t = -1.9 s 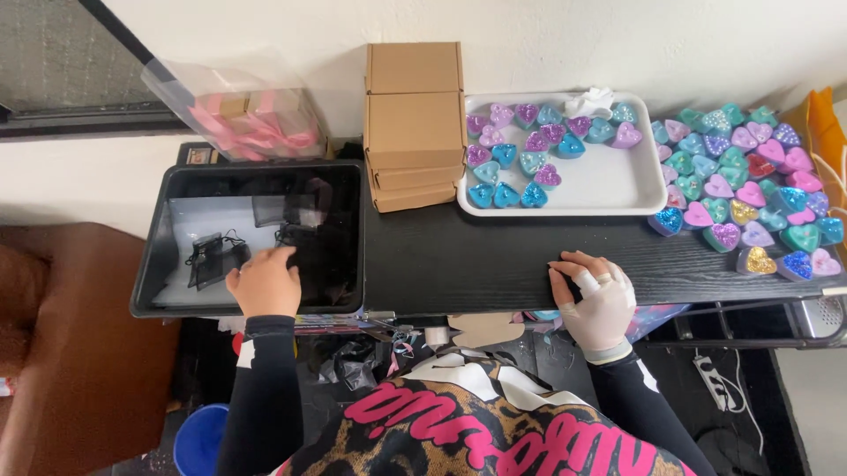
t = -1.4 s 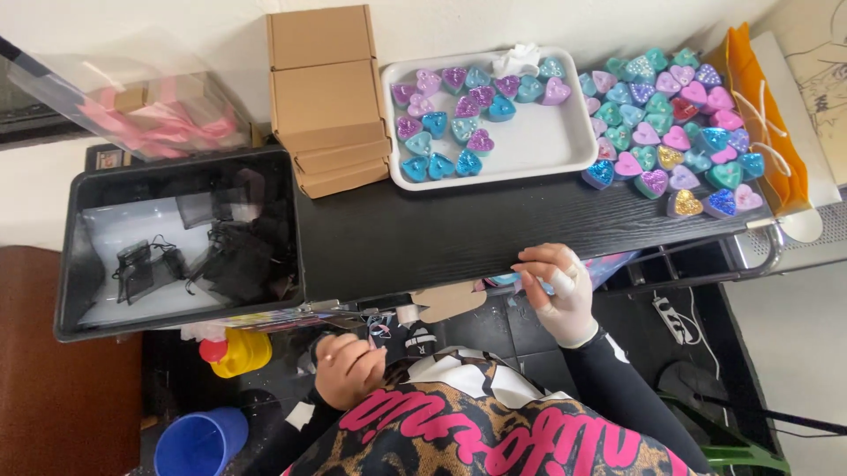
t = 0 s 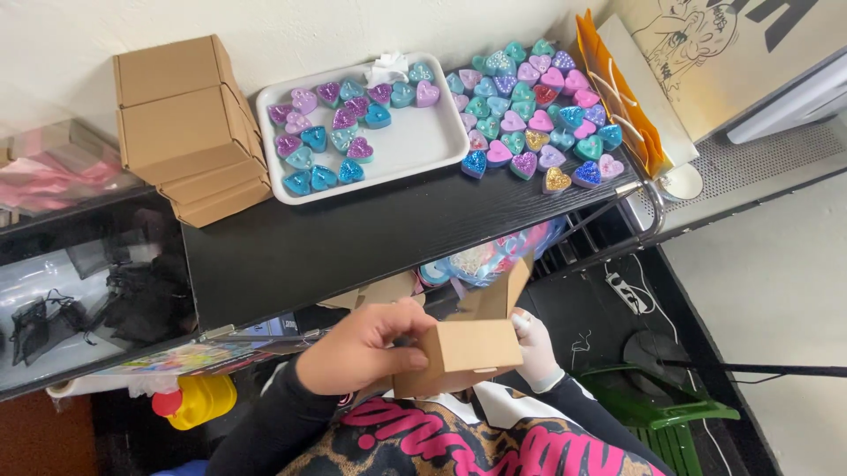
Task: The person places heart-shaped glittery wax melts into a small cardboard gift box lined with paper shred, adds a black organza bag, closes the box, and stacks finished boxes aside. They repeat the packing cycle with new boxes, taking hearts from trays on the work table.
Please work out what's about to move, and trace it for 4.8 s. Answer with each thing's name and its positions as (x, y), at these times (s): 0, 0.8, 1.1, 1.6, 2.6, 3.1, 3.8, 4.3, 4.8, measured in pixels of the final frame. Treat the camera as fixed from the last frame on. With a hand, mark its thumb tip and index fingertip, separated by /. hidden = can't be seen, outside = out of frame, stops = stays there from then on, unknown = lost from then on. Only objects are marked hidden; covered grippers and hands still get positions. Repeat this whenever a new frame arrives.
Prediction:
small open cardboard box: (466, 341) (340, 189) (349, 173) stops
clump of white paper shred: hidden hidden hidden hidden (487, 276) (490, 272) (487, 269) (554, 256) (534, 285)
left hand: (423, 363)/(439, 341) (390, 263)/(395, 240) (374, 280)/(384, 263) (369, 315)/(374, 303) (471, 249)/(484, 251) (471, 254)/(478, 261) (483, 247)/(480, 252) (478, 242)/(468, 229) (519, 252)/(538, 271)
right hand: (494, 333)/(490, 322) (474, 309)/(475, 309) (474, 262)/(476, 258) (478, 264)/(481, 258) (507, 256)/(494, 250) (491, 281)/(491, 276) (491, 288)/(495, 270) (542, 271)/(537, 261) (526, 290)/(526, 272)

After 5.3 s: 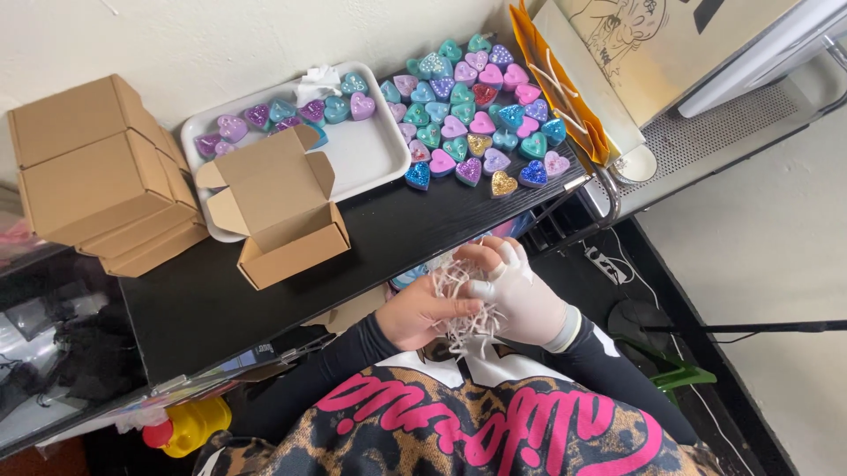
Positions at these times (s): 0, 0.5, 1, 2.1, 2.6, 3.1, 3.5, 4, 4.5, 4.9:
clump of white paper shred: (463, 304) (424, 274) (410, 277) (384, 270) (383, 293) (389, 275) (393, 261) hidden hidden hidden
left hand: (469, 295)/(484, 272) (428, 266)/(433, 255) (400, 274)/(408, 270) (413, 270)/(430, 262) (349, 234)/(414, 215) (377, 239)/(421, 228) (389, 257)/(410, 245) (416, 272)/(441, 242) (387, 243)/(432, 221) (328, 237)/(381, 199)
right hand: (465, 322)/(458, 287) (485, 277)/(485, 236) (414, 313)/(404, 303) (398, 305)/(385, 239) (402, 328)/(375, 295) (398, 309)/(375, 269) (407, 268)/(385, 229) (384, 296)/(350, 262) (388, 321)/(347, 292) (391, 336)/(366, 294)

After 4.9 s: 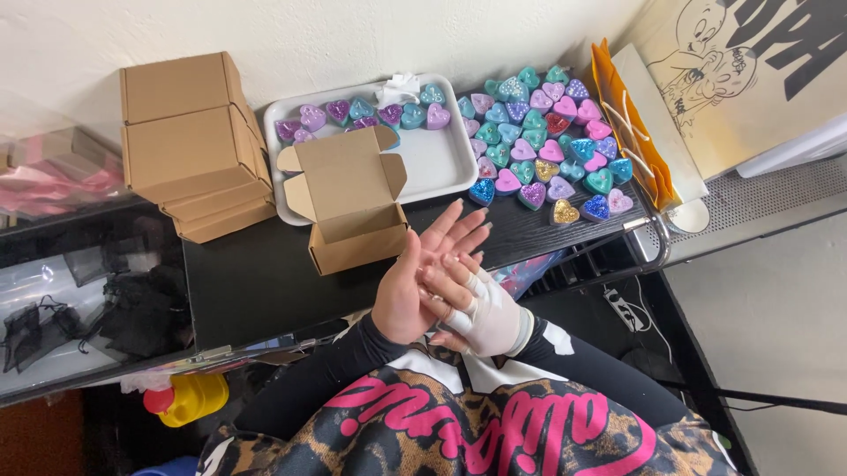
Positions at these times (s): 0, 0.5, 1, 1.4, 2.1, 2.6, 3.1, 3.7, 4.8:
small open cardboard box: (348, 202) (348, 202) (360, 214) (418, 222) (422, 220) stops
clump of white paper shred: hidden (467, 250) (481, 237) (418, 254) (427, 258) (429, 259) (419, 249) (427, 251) (441, 252)
left hand: (402, 229)/(455, 201) (413, 280)/(435, 243) (370, 285)/(362, 276) (404, 297)/(409, 283) (407, 266)/(412, 247) (402, 269)/(409, 260) (438, 291)/(438, 265) (443, 307)/(430, 281) (446, 305)/(426, 271)
right hand: (434, 337)/(422, 292) (457, 244)/(457, 240) (487, 218)/(475, 217) (438, 268)/(430, 229) (456, 251)/(448, 238) (457, 259)/(451, 250) (450, 274)/(440, 252) (450, 305)/(443, 266) (457, 289)/(464, 255)

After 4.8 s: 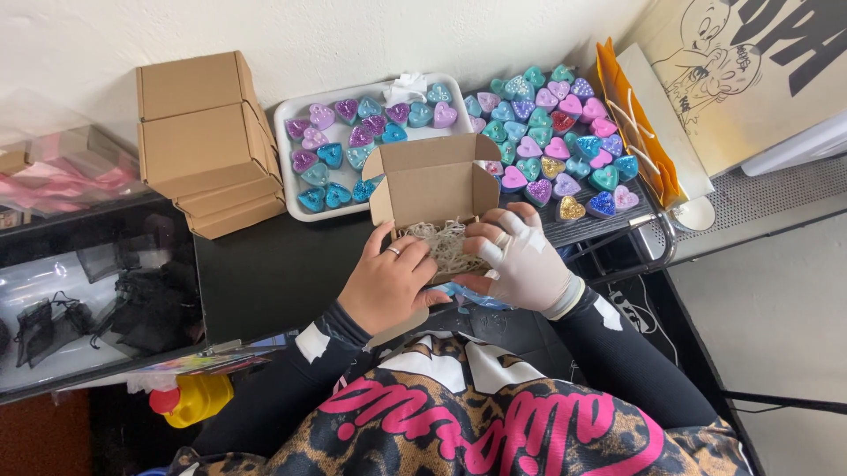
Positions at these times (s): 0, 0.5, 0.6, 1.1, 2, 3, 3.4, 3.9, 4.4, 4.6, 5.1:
clump of white paper shred: (443, 247) (440, 246) (438, 246) (439, 242) (425, 246) (432, 254) (435, 257) (435, 257) (417, 253) (428, 253) (430, 256)
left hand: (449, 301)/(428, 267) (442, 290)/(426, 274) (441, 289)/(429, 270) (426, 289)/(388, 257) (420, 287)/(353, 212) (419, 295)/(355, 211) (419, 300)/(363, 212) (417, 302)/(361, 211) (417, 297)/(357, 210) stops
right hand: (459, 284)/(466, 250) (465, 289)/(469, 251) (463, 294)/(462, 249) (493, 271)/(499, 247) (431, 277)/(446, 234) (449, 260)/(456, 251) (455, 267)/(454, 251) (392, 305)/(374, 261) (418, 283)/(421, 270) (440, 257)/(437, 246) (458, 258)/(435, 245)

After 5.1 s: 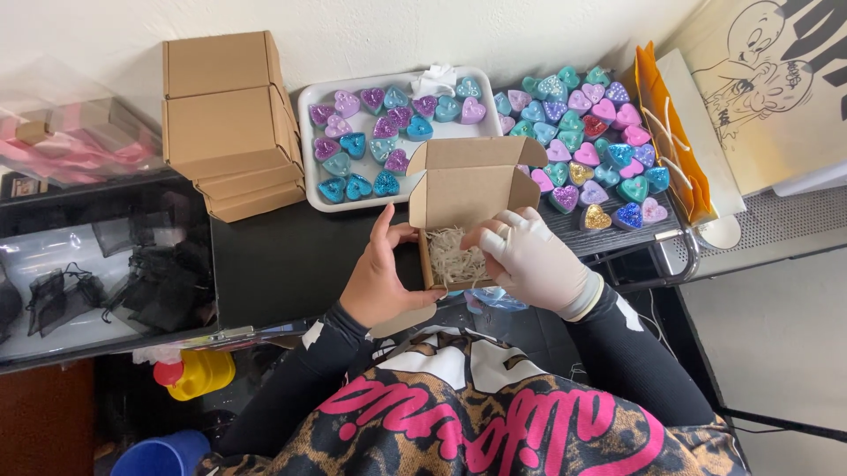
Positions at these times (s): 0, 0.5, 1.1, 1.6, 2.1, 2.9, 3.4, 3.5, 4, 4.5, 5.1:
small open cardboard box: (470, 213) (470, 214) (467, 209) (470, 215) (470, 217) (466, 212) (376, 221) (345, 225) (285, 220) stops
clump of white paper shred: (457, 255) (445, 256) (439, 254) (456, 255) (457, 250) (458, 250) (373, 248) stops
left hand: (442, 297)/(387, 202) (443, 296)/(391, 203) (441, 294)/(395, 205) (444, 297)/(395, 205) (442, 298)/(396, 206) (443, 295)/(395, 207) (370, 302)/(306, 226) (346, 306)/(278, 234) (215, 277)/(166, 250) (183, 299)/(173, 301) (92, 290)/(100, 281)
right hand: (489, 261)/(468, 246) (466, 276)/(450, 265) (451, 274)/(453, 252) (481, 273)/(480, 259) (463, 300)/(467, 287) (457, 304)/(465, 265) (463, 301)/(473, 255) (457, 292)/(463, 256) (426, 258)/(426, 251) (418, 249)/(420, 244) (424, 254)/(424, 246)

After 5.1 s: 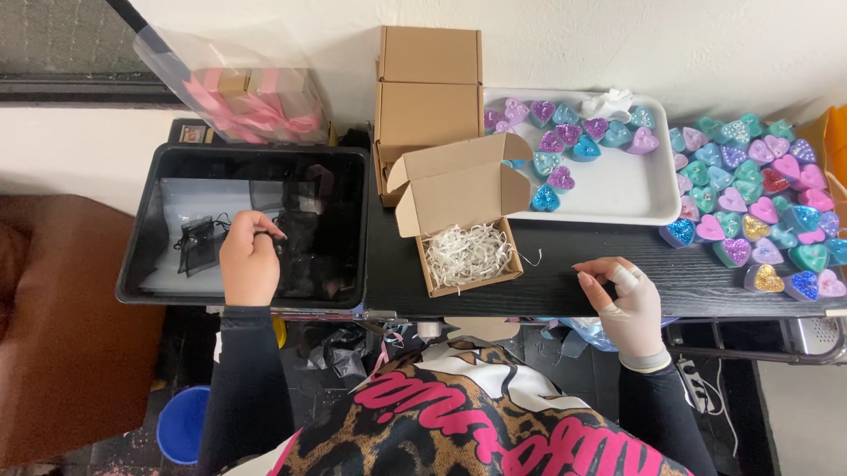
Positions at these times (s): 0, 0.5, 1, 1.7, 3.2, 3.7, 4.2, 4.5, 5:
black organza bag: hidden (286, 235) (272, 208) (324, 254) (606, 295) (621, 292) (620, 289) (621, 295) (662, 314)
left hand: (259, 234)/(268, 227) (302, 235)/(289, 225) (255, 207)/(259, 203) (286, 230)/(312, 244) (585, 285)/(590, 293) (592, 280)/(596, 287) (594, 280)/(599, 287) (613, 297)/(602, 299) (647, 353)/(673, 271)
right hand: (580, 277)/(581, 269) (578, 273)/(580, 266) (581, 273)/(582, 268) (533, 291)/(533, 291) (650, 329)/(628, 297) (667, 318)/(651, 307) (658, 315)/(637, 295) (649, 312)/(632, 297) (653, 323)/(658, 299)

